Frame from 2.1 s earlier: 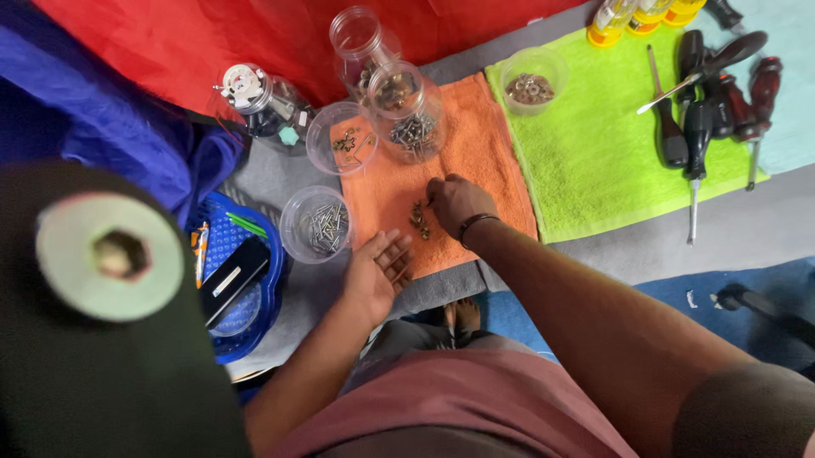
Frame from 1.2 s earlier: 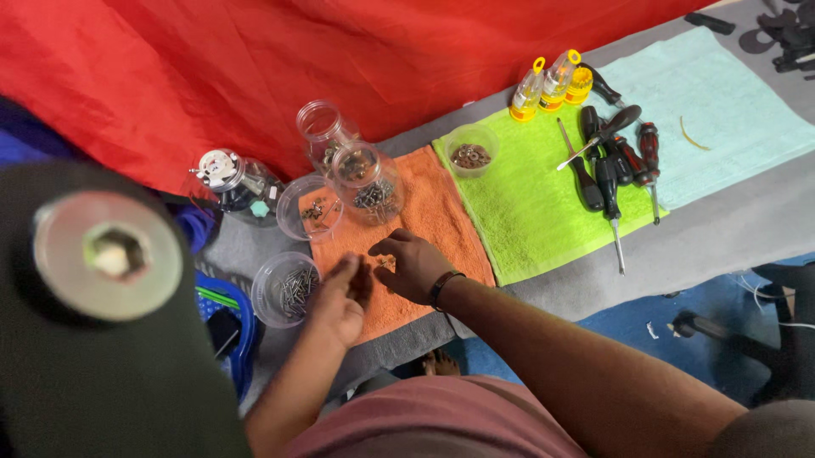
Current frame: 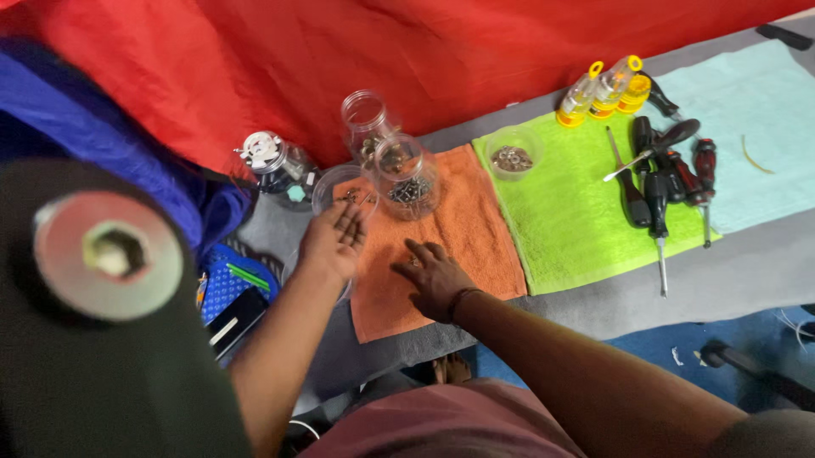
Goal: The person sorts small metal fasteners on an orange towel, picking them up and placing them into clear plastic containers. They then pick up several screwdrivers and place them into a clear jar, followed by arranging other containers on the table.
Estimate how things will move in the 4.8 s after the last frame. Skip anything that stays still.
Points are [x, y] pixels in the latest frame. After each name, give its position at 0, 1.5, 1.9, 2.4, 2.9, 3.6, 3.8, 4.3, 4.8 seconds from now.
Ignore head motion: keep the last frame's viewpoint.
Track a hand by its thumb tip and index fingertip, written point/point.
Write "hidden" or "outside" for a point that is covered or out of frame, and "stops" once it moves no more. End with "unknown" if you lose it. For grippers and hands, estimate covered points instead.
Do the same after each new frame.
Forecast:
small brass screws: [414, 263] hidden hidden [421, 265] [421, 265] [421, 265] [421, 265] [424, 257] [427, 250]
long silver nail: hidden hidden hidden [427, 253] [409, 243] [360, 196] [356, 190] stops
left hand: [338, 206]/[343, 208] [398, 261]/[408, 255] [367, 252]/[369, 249] [361, 213]/[365, 212] [405, 248]/[407, 244] [338, 197]/[341, 199] [372, 226]/[369, 220] [402, 277]/[405, 273] [406, 274]/[409, 271]
right hand: [415, 296]/[394, 267] [417, 262]/[418, 252] [402, 253]/[394, 249] [424, 256]/[422, 250] [418, 238]/[415, 240] [432, 249]/[431, 250] [446, 255]/[447, 251] [428, 251]/[432, 249] [441, 247]/[437, 241]

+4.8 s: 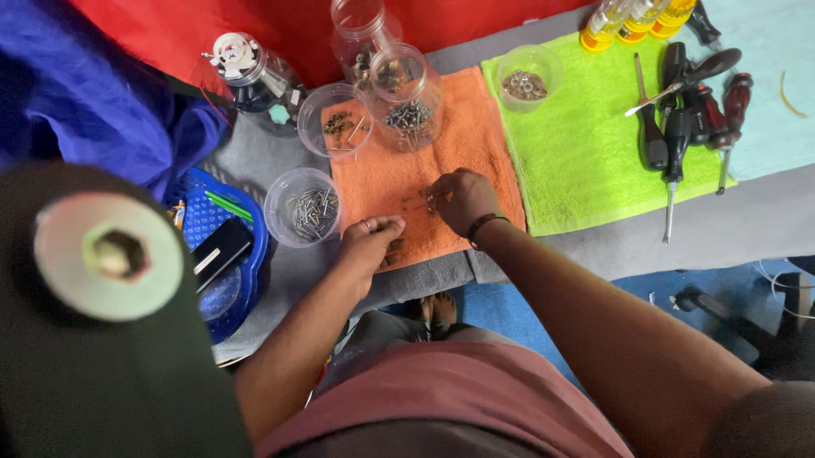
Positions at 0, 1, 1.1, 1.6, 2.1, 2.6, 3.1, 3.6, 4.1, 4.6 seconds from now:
left hand: [401, 225]/[403, 222] [379, 203]/[385, 202] [365, 182]/[368, 185] [372, 174]/[371, 170] [397, 202]/[398, 207] [376, 178]/[393, 179] [304, 141]/[327, 141] [400, 194]/[404, 198] [326, 125]/[330, 128] [371, 179]/[376, 191]
right hand: [438, 198]/[435, 192] [390, 198]/[391, 185] [401, 196]/[400, 169] [446, 196]/[449, 191] [448, 186]/[456, 189] [403, 188]/[404, 182] [420, 190]/[420, 186] [404, 196]/[403, 186] [444, 220]/[445, 206] [453, 216]/[460, 205]

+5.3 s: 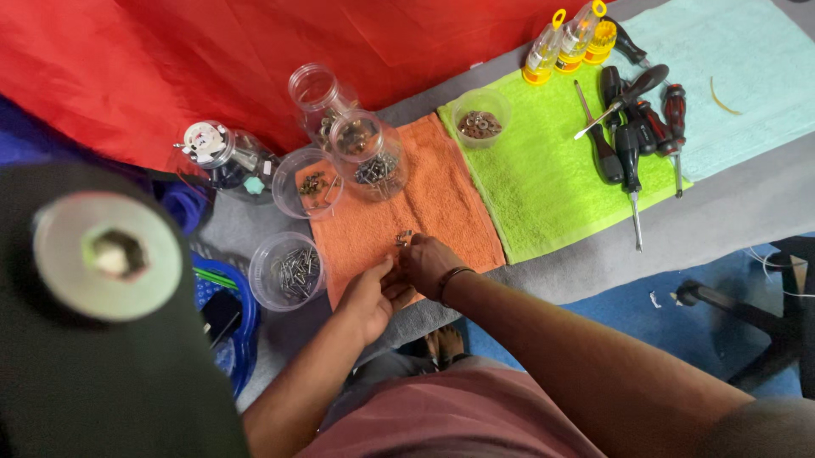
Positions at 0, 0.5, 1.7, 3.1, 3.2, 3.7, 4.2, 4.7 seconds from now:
small brass screws: [404, 239] [405, 241] [362, 264] [368, 257] [356, 254] [304, 177] stops
left hand: [388, 261]/[401, 264] [389, 268]/[396, 262] [355, 241]/[359, 243] [354, 242]/[365, 242] [347, 233]/[355, 233] [244, 200]/[287, 200] [332, 233]/[342, 233] [352, 235]/[368, 236]
right hand: [402, 271]/[407, 269] [407, 262]/[407, 259] [399, 248]/[399, 239] [379, 246]/[374, 239] [376, 242]/[371, 234] [416, 237]/[415, 232] [417, 225]/[414, 223] [382, 247]/[376, 233]

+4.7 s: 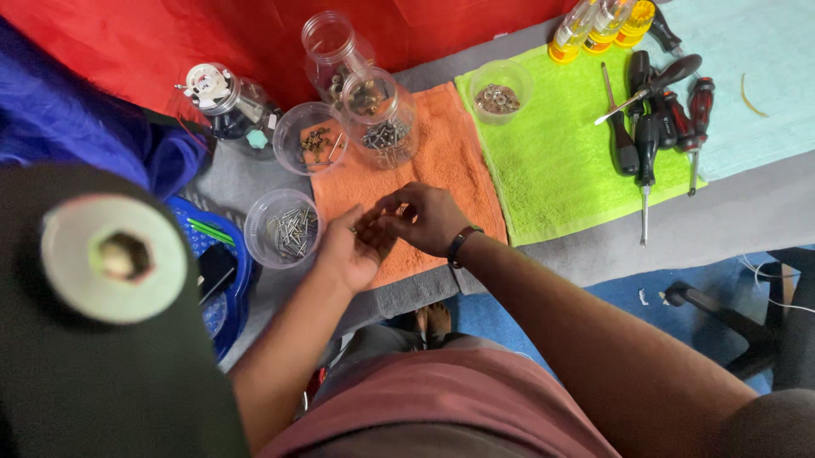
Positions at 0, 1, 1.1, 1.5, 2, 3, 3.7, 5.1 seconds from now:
left hand: [359, 206]/[375, 210] [355, 212]/[374, 214] [359, 217]/[374, 218] [364, 221]/[379, 223] [376, 214]/[381, 215] [357, 216]/[361, 214] [360, 208]/[370, 207] [362, 238]/[370, 236]
right hand: [391, 222]/[386, 207] [417, 211]/[413, 208] [416, 207]/[422, 207] [430, 204]/[433, 207] [386, 221]/[388, 209] [420, 199]/[420, 203] [381, 206]/[379, 203] [355, 160]/[352, 152]

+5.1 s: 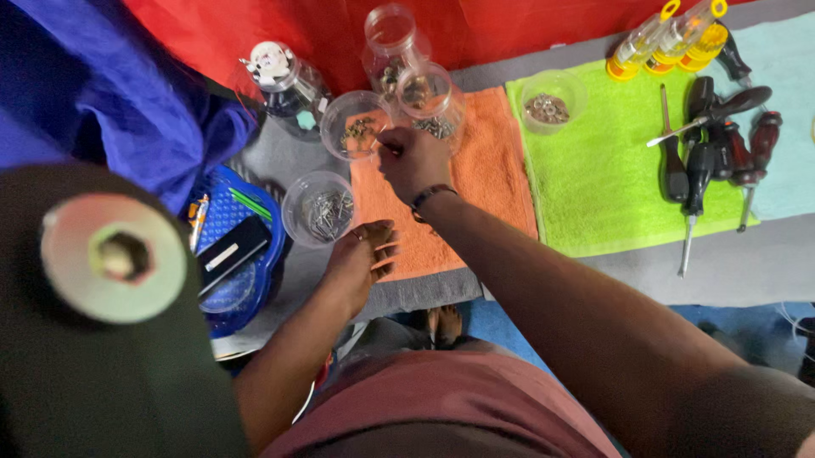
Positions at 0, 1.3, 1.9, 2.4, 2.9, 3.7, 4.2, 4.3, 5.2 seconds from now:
thin dark screw: [386, 146] [315, 150] [355, 222] hidden hidden hidden hidden hidden hidden
left hand: [382, 228]/[390, 228] [337, 143]/[333, 133] [376, 217]/[376, 208] [402, 212]/[411, 209] [342, 149]/[337, 143] [344, 157]/[335, 150] [394, 215]/[402, 215] [394, 211]/[400, 210] [409, 240]/[414, 241]
right hand: [386, 150]/[383, 141] [451, 225]/[450, 223] [426, 215]/[432, 214] [415, 215]/[423, 210] [420, 214]/[424, 210] [410, 212]/[420, 201] [408, 213]/[411, 193] [409, 209]/[414, 186] [438, 225]/[444, 224]

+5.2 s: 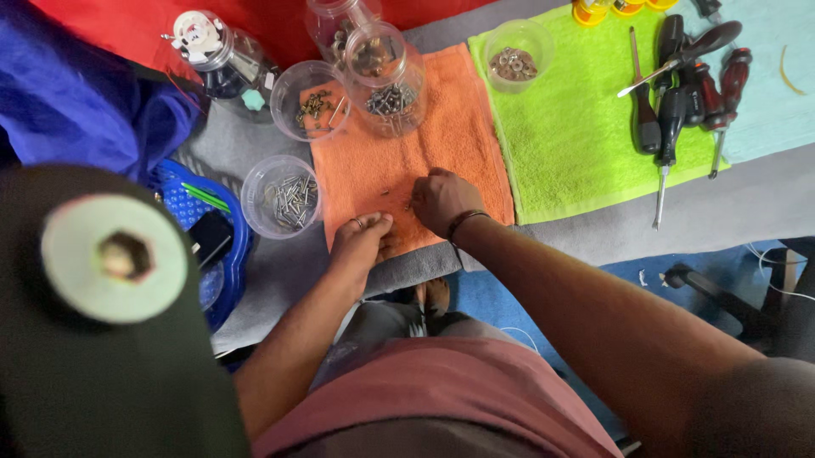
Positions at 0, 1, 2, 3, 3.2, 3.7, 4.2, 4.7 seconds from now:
left hand: [387, 218]/[392, 218] [300, 179]/[280, 175] [355, 215]/[349, 213] [391, 213]/[391, 200] [394, 216]/[394, 209] [316, 120]/[316, 113] [340, 179]/[335, 174] [395, 214]/[386, 196]
right hand: [415, 199]/[421, 198] [412, 198]/[412, 189] [397, 201]/[396, 200] [424, 211]/[430, 201] [416, 214]/[423, 216] [418, 216]/[427, 213] [329, 119]/[334, 122] [435, 185]/[439, 182]

